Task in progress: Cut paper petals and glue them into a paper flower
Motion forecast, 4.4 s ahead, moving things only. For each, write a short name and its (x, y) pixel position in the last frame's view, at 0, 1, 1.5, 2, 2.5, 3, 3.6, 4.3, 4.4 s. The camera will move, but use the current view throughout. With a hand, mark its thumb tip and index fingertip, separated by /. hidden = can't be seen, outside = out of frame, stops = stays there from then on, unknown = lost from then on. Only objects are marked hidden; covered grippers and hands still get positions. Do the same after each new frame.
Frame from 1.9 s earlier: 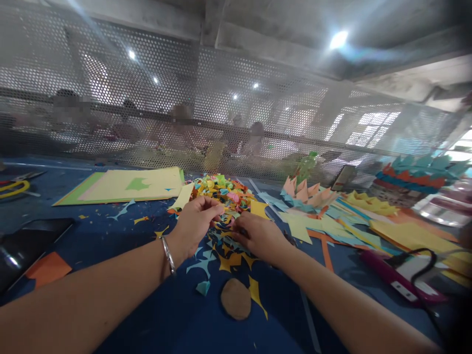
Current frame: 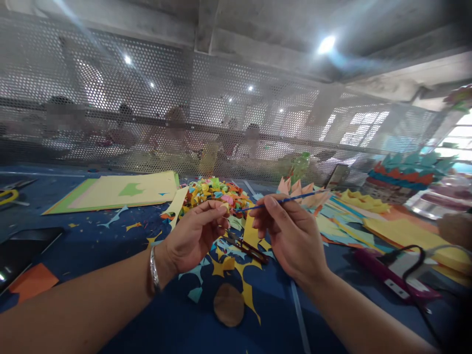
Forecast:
small yellow paper petal: (226, 207) (225, 208) (225, 209) (221, 211) (220, 220) (225, 226) (230, 230) (227, 228) (230, 224)
thin blue stick: (280, 202) (285, 210) (282, 217) (272, 214) (243, 242) hidden hidden hidden hidden
left hand: (229, 208)/(224, 210) (227, 208)/(222, 209) (228, 209)/(222, 212) (226, 211)/(218, 215) (225, 219)/(219, 222) (228, 224)/(221, 224) (237, 233)/(231, 233) (222, 235)/(229, 239) (224, 232)/(230, 236)
right hand: (268, 201)/(263, 205) (256, 212)/(249, 212) (254, 218)/(245, 217) (246, 217)/(238, 219) (240, 244)/(257, 254) (232, 255)/(236, 261) (233, 230)/(235, 235) (240, 223)/(242, 227) (240, 224)/(241, 229)

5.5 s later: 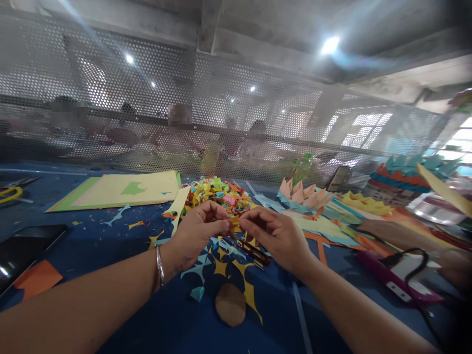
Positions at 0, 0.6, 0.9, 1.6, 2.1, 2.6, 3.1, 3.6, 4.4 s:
small yellow paper petal: (235, 224) (232, 226) (233, 224) (237, 225) (233, 226) (238, 225) (226, 215) (222, 219) (219, 215)
left hand: (234, 225)/(226, 217) (234, 221)/(223, 218) (232, 220)/(219, 218) (237, 223)/(223, 213) (237, 225)/(221, 218) (238, 229)/(238, 224) (223, 215)/(223, 212) (222, 215)/(216, 213) (221, 221)/(213, 220)
right hand: (242, 224)/(241, 227) (237, 228)/(239, 223) (239, 224)/(238, 226) (242, 223)/(241, 227) (240, 225)/(238, 230) (246, 216)/(244, 228) (247, 226)/(249, 233) (251, 235)/(251, 240) (302, 253)/(296, 252)

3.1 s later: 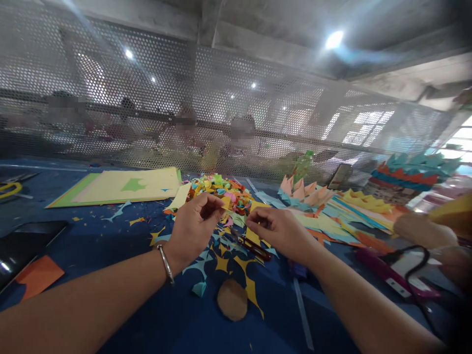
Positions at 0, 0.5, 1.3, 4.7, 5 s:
small yellow paper petal: (228, 211) (223, 215) (220, 212) (237, 224) (231, 224)
left hand: (225, 212)/(224, 209) (224, 212)/(217, 210) (223, 217)/(214, 217) (238, 229)/(230, 224) (238, 225)/(230, 221)
right hand: (249, 223)/(250, 229) (252, 232)/(252, 237) (303, 250)/(297, 248) unknown

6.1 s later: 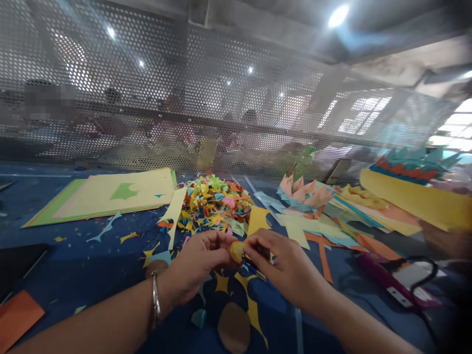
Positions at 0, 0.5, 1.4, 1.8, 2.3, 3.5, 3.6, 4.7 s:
left hand: (242, 259)/(240, 246) (244, 253)/(239, 252) (243, 250)/(234, 234) (240, 253)/(234, 236) (238, 243)/(237, 240) (242, 251)/(241, 240) (243, 252)/(241, 241) (243, 251)/(238, 237)

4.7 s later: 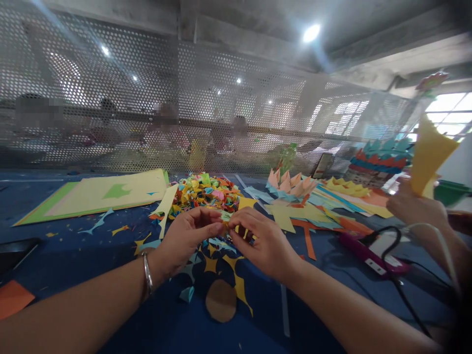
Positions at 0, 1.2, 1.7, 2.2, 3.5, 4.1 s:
small yellow paper petal: (226, 224) (219, 227) (222, 232) (227, 240) (229, 252) (230, 252)
blue hot glue gun: hidden (288, 261) (287, 259) (306, 264) (285, 273) (286, 274)
left hand: (224, 225)/(221, 217) (217, 222)/(216, 219) (218, 230)/(220, 224) (224, 239)/(224, 237) (225, 250)/(226, 248) (224, 251)/(225, 249)
right hand: (234, 231)/(230, 233) (302, 272)/(295, 256) (302, 273)/(294, 259) (302, 285)/(295, 266) (293, 298)/(278, 271) (292, 299)/(279, 277)

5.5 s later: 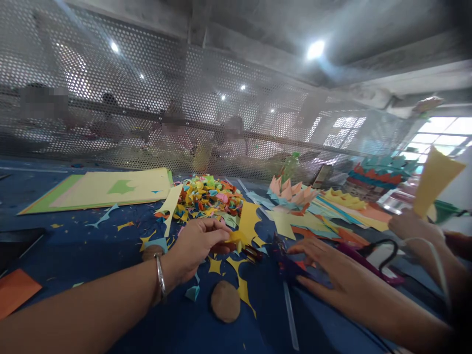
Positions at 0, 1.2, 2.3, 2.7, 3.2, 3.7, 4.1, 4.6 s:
small yellow paper petal: (235, 238) (239, 241) (236, 244) (246, 251) (247, 254) (224, 239) (193, 256) hidden
left hand: (233, 234)/(231, 236) (239, 241)/(232, 231) (237, 246)/(230, 233) (247, 255)/(238, 243) (248, 259)/(247, 244) (222, 242)/(224, 226) (188, 252)/(198, 244) (209, 292)/(191, 289)
right hand: (298, 272)/(286, 253) (248, 240)/(247, 251) (272, 290)/(268, 294) (252, 260)/(254, 264) (252, 262)/(256, 273) (274, 297)/(270, 297) (296, 304)/(287, 300) unknown

